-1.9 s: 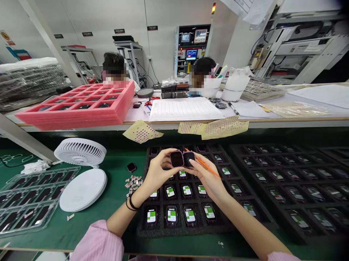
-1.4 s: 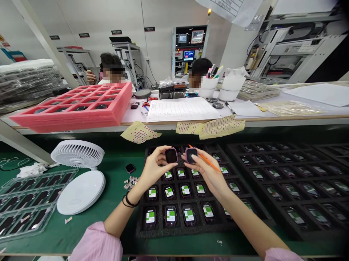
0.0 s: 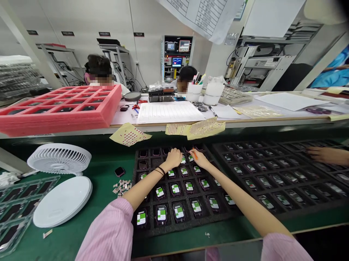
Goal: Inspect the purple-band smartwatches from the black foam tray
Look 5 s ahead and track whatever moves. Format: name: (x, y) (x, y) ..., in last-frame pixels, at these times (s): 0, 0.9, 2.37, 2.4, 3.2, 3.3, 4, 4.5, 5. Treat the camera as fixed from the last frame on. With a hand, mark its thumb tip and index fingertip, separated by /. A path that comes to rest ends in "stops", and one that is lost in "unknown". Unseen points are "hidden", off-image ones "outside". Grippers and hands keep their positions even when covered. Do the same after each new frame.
purple smartwatch: (182, 159) (165, 161) (165, 161) (165, 161) (164, 157) (164, 155) (162, 155) (162, 155) (162, 158)
purple smartwatch: (191, 157) (178, 157) (179, 160) (179, 160) (182, 156) (181, 155) (179, 156) (179, 156) (181, 159)
orange stick tool: (193, 149) (186, 151) (189, 156) stops
left hand: (182, 154)/(181, 156) (167, 156)/(166, 156) (169, 158)/(168, 157) (169, 158)/(168, 157) (168, 164)/(167, 151) (167, 162)/(165, 149) (166, 158)/(163, 151) (164, 154)/(163, 150) (166, 155)/(164, 154)
right hand: (191, 152)/(189, 154) (179, 151)/(174, 150) (180, 157)/(174, 152) (180, 157)/(174, 152) (182, 164)/(179, 150) (181, 163)/(178, 150) (181, 157)/(177, 151) (180, 157)/(177, 151) (180, 156)/(177, 154)

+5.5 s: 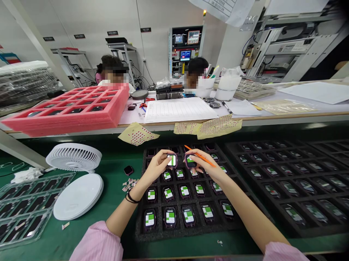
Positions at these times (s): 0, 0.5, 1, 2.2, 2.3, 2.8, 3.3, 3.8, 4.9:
right hand: (190, 157)/(186, 155) (191, 154)/(186, 154) (190, 156)/(185, 155) (188, 158)/(187, 157) (188, 160)/(186, 156) (189, 161)/(184, 156) (190, 157)/(188, 156) (188, 165)/(187, 155) (190, 160)/(189, 152)

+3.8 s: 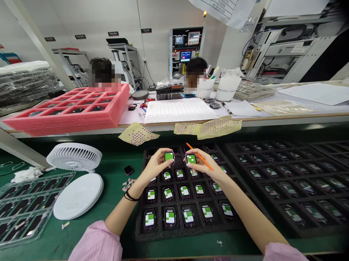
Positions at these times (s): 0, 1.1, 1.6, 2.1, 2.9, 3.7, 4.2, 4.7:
purple smartwatch: (170, 157) (172, 156) (171, 156) (180, 168) (179, 172) (179, 169) stops
purple smartwatch: (191, 159) (192, 157) (197, 159) (187, 168) (185, 171) (185, 169) stops
orange stick tool: (200, 157) (201, 155) (204, 154) (196, 162) (201, 167) (207, 160) (223, 174) (224, 177)
left hand: (175, 160)/(172, 152) (173, 158)/(174, 149) (174, 160)/(174, 150) (185, 177)/(183, 161) (184, 177)/(185, 162) (183, 176)/(184, 160) stops
right hand: (188, 165)/(187, 155) (190, 160)/(189, 152) (192, 153)/(192, 154) (186, 159)/(180, 157) (186, 174)/(180, 165) (205, 153)/(188, 156) (222, 164)/(207, 175) (222, 165)/(206, 176)

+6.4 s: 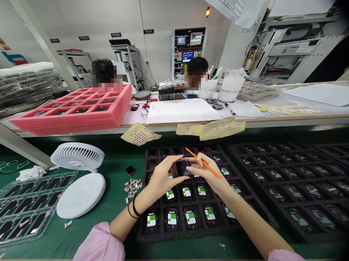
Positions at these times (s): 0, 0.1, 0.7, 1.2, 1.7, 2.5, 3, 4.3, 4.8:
purple smartwatch: (177, 167) (177, 167) (170, 157) (166, 159) (168, 163) (168, 163) hidden hidden hidden
purple smartwatch: (183, 168) (183, 168) (187, 166) (180, 159) (180, 162) (180, 162) hidden hidden hidden
purple smartwatch: hidden hidden hidden (154, 178) (154, 176) (161, 167) (177, 166) (178, 167) (178, 161)
purple smartwatch: (217, 157) (217, 157) (217, 157) (217, 157) (217, 157) (217, 154) (195, 161) (191, 161) (194, 157)
orange stick tool: (203, 163) (203, 163) (207, 162) (190, 153) (221, 149) (208, 150) (197, 152) (201, 156) (203, 155)
left hand: (188, 177)/(184, 157) (188, 177)/(184, 157) (179, 166)/(171, 151) (172, 165)/(169, 156) (153, 181)/(153, 175) (166, 175)/(162, 163) (178, 159)/(182, 159) (176, 180)/(183, 157) (182, 169)/(182, 153)
right hand: (189, 168)/(202, 166) (189, 168)/(202, 167) (191, 164)/(204, 167) (178, 155)/(188, 157) (213, 152)/(213, 155) (216, 148)/(214, 149) (194, 154)/(194, 155) (190, 164)/(188, 155) (192, 164)/(190, 151)

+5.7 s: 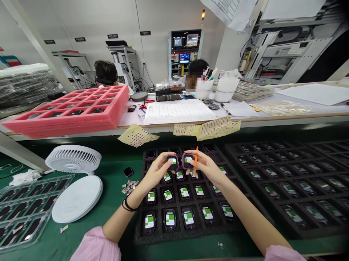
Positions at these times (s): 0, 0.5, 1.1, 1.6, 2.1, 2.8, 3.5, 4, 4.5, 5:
purple smartwatch: (172, 162) (172, 162) (172, 168) (174, 162) (171, 168) (173, 166) (172, 161) (178, 170) (176, 175) (178, 178)
purple smartwatch: (188, 160) (188, 161) (190, 164) (186, 161) (192, 165) (194, 164) (190, 162) (185, 170) (182, 174) (184, 176)
orange stick tool: (196, 158) (195, 158) (197, 156) (195, 158) (197, 158) (198, 157) (196, 156) (188, 162) (187, 169) (191, 173)
left hand: (173, 160)/(176, 155) (177, 164)/(175, 157) (175, 160)/(177, 161) (176, 166)/(177, 155) (174, 160)/(175, 162) (180, 172)/(177, 161) (178, 172)/(174, 155) (181, 178)/(183, 164) (186, 182)/(184, 166) (188, 186)/(188, 168)
right hand: (189, 160)/(185, 153) (187, 165)/(184, 154) (190, 156)/(185, 157) (187, 167)/(183, 154) (188, 159)/(186, 158) (189, 158)/(188, 158) (188, 162)/(185, 156) (183, 163)/(177, 159) (181, 177)/(174, 165) (180, 182)/(175, 168)

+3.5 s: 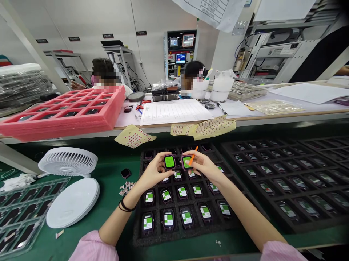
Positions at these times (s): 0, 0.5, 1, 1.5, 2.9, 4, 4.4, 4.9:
purple smartwatch: (170, 162) (176, 170) (173, 175) (175, 178) (173, 174) (172, 170) stops
purple smartwatch: (187, 162) (182, 170) (179, 174) (182, 176) (179, 172) (178, 168) stops
orange stick tool: (193, 156) (186, 162) (185, 169) (189, 173) (222, 179) (204, 164) (192, 165) (193, 163)
left hand: (175, 172)/(171, 155) (179, 178)/(180, 164) (184, 182)/(181, 166) (186, 186)/(185, 168) (184, 184)/(179, 164) (182, 177)/(178, 161) stops
right hand: (185, 162)/(182, 156) (180, 163)/(175, 159) (178, 177)/(171, 166) (177, 183)/(172, 168) (214, 176)/(196, 181) (194, 167)/(196, 173) (179, 170)/(191, 169) (182, 167)/(193, 168)

